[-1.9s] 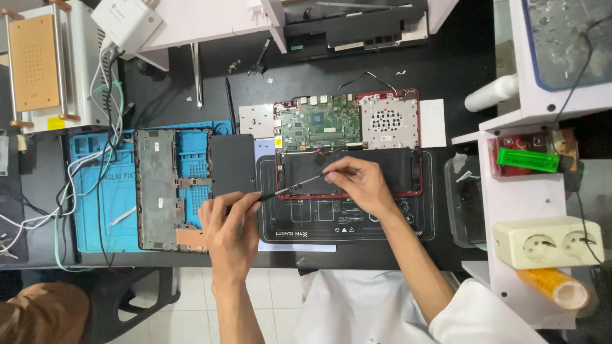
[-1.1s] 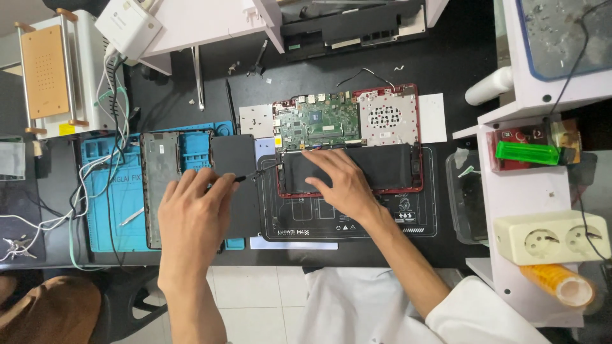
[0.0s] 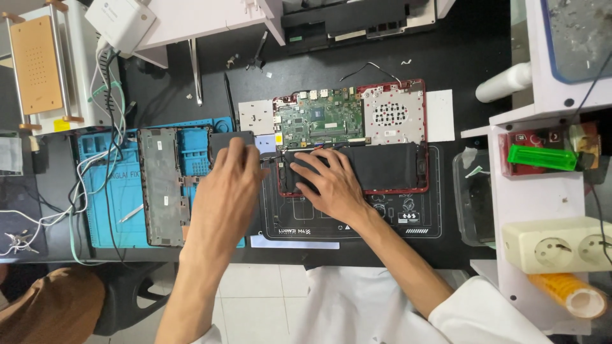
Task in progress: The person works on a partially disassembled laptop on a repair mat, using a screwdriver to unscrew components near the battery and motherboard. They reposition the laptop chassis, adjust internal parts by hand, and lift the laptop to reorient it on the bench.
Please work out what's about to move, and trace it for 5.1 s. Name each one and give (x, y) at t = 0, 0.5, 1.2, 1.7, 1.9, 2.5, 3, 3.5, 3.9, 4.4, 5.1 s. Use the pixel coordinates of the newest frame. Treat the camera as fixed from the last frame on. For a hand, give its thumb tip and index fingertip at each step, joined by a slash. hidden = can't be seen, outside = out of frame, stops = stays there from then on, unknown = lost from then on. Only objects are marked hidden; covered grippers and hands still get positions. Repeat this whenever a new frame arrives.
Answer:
black-handled precision screwdriver: (264, 164) (273, 161) (267, 162) (273, 157) (263, 158) (244, 185) (211, 179) (220, 147) (222, 143) (250, 177) (265, 179)
left hand: (261, 174)/(248, 161) (254, 172)/(262, 156) (266, 171)/(246, 153) (252, 174)/(261, 157) (259, 169)/(244, 154) (228, 190)/(222, 187) (191, 193)/(187, 198) (206, 158)/(203, 162) (207, 158)/(205, 161) (236, 184)/(232, 180) (247, 184)/(242, 178)
right hand: (301, 186)/(295, 166) (301, 186)/(295, 167) (301, 186)/(295, 166) (303, 186)/(296, 167) (303, 186)/(296, 167) (300, 181)/(298, 163) (279, 160)/(284, 156) (259, 146)/(259, 143) (269, 146)/(266, 127) (310, 163)/(308, 155) (326, 173)/(325, 166)

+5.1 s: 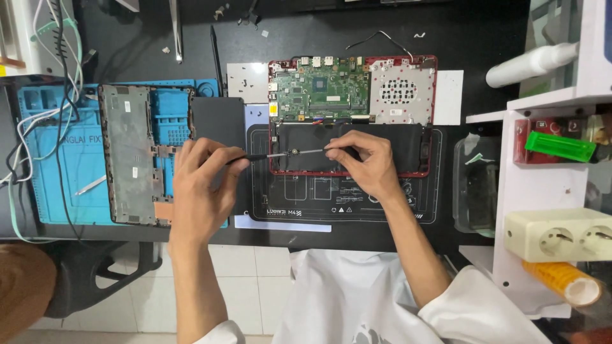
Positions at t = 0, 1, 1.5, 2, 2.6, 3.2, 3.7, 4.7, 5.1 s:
black-handled precision screwdriver: (268, 156) (253, 120) (260, 123) (271, 125) (275, 123) (276, 123) (221, 149) (236, 142) (196, 157)
left hand: (247, 161)/(241, 153) (232, 124)/(238, 118) (233, 134)/(235, 122) (266, 134)/(246, 123) (252, 138)/(252, 126) (246, 138)/(257, 122) (207, 149)/(196, 156) (226, 141)/(213, 147) (176, 160)/(174, 169)
right hand: (330, 153)/(329, 145) (297, 156)/(292, 136) (298, 157)/(293, 137) (299, 157)/(295, 137) (300, 158)/(296, 138) (299, 158)/(297, 139) (290, 145)/(291, 129) (287, 145)/(289, 131) (280, 137)/(282, 132)

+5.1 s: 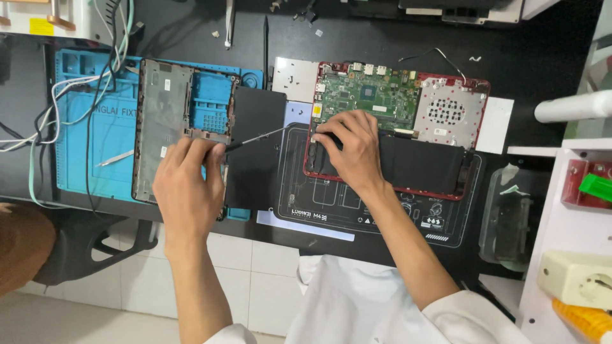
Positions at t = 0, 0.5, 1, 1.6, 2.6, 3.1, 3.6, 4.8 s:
black-handled precision screwdriver: (239, 144) (239, 147) (291, 153) (311, 154) (306, 156) (308, 162) (337, 179) (329, 193)
left hand: (219, 145)/(214, 153) (211, 161)/(213, 172) (286, 171)/(299, 169) (301, 175)/(310, 166) (293, 178)/(307, 171) (295, 177)/(309, 164) (313, 182)/(316, 179) (312, 193)/(305, 189)
right hand: (318, 137)/(321, 132) (295, 123)/(297, 94) (395, 193)/(431, 143) (400, 195)/(438, 152) (405, 193)/(444, 156) (406, 193)/(441, 160) (377, 186)/(396, 140) (393, 200)/(406, 187)

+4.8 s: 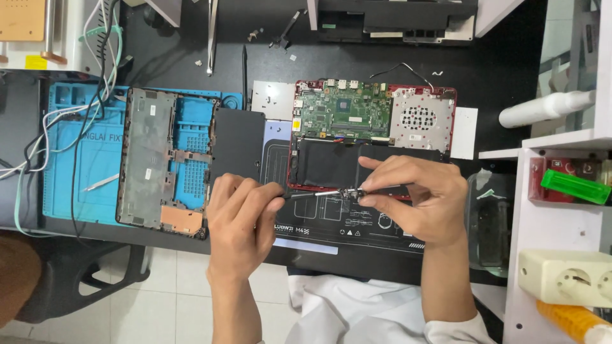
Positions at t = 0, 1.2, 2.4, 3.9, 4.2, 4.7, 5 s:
black-handled precision screwdriver: (301, 194) (316, 187) (329, 173) (289, 186) (307, 183) (305, 184) (301, 184)
left hand: (285, 195)/(278, 191) (301, 190)/(291, 184) (311, 174)/(293, 174) (264, 189)/(253, 188) (285, 186)/(274, 184) (286, 184)/(277, 183) (284, 187)/(277, 179)
right hand: (363, 199)/(372, 184) (374, 183)/(382, 170) (387, 167)/(391, 161) (362, 171)/(363, 164) (365, 179)/(368, 170) (366, 180)/(368, 172) (355, 183)/(357, 175)

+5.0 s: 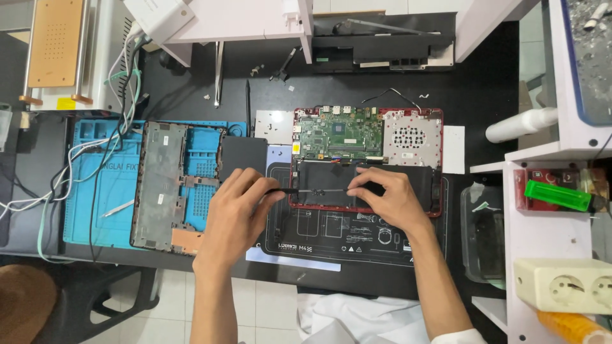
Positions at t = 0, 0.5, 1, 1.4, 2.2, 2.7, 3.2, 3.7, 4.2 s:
black-handled precision screwdriver: (296, 191) (261, 165) (286, 163) (296, 162) (298, 162) (302, 163) (303, 166) (303, 165) (254, 175)
left hand: (281, 194)/(275, 187) (250, 170)/(248, 161) (266, 172)/(274, 158) (273, 175)/(282, 156) (280, 169)/(278, 153) (278, 172)/(279, 156) (282, 176)/(288, 155) (277, 174)/(283, 156) (243, 179)/(237, 180)
right hand: (352, 193)/(352, 186) (310, 202)/(307, 165) (308, 205)/(306, 171) (309, 206)/(307, 171) (309, 205)/(308, 172) (309, 208)/(308, 173) (309, 207)/(309, 174) (308, 208)/(308, 174) (309, 205)/(303, 177)

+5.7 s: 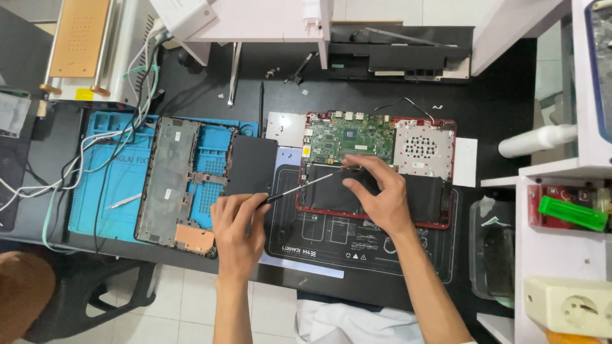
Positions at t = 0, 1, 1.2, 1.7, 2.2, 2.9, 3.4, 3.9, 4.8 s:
black-handled precision screwdriver: (284, 194) (244, 197) (236, 199) (235, 200) (297, 196) (255, 163) (330, 188) (337, 190) (397, 156)
left hand: (265, 204)/(264, 195) (236, 210)/(233, 206) (228, 215)/(225, 213) (223, 217)/(221, 214) (283, 205)/(282, 200) (247, 171)/(245, 167) (310, 194)/(311, 184) (315, 194)/(319, 183) (366, 160)/(383, 149)
right hand: (344, 184)/(348, 156) (325, 162)/(322, 156) (302, 148)/(300, 144) (295, 146)/(291, 142) (344, 184)/(343, 169) (358, 180)/(357, 167) (385, 191)/(383, 181) (392, 194)/(389, 187) (426, 188)/(449, 166)

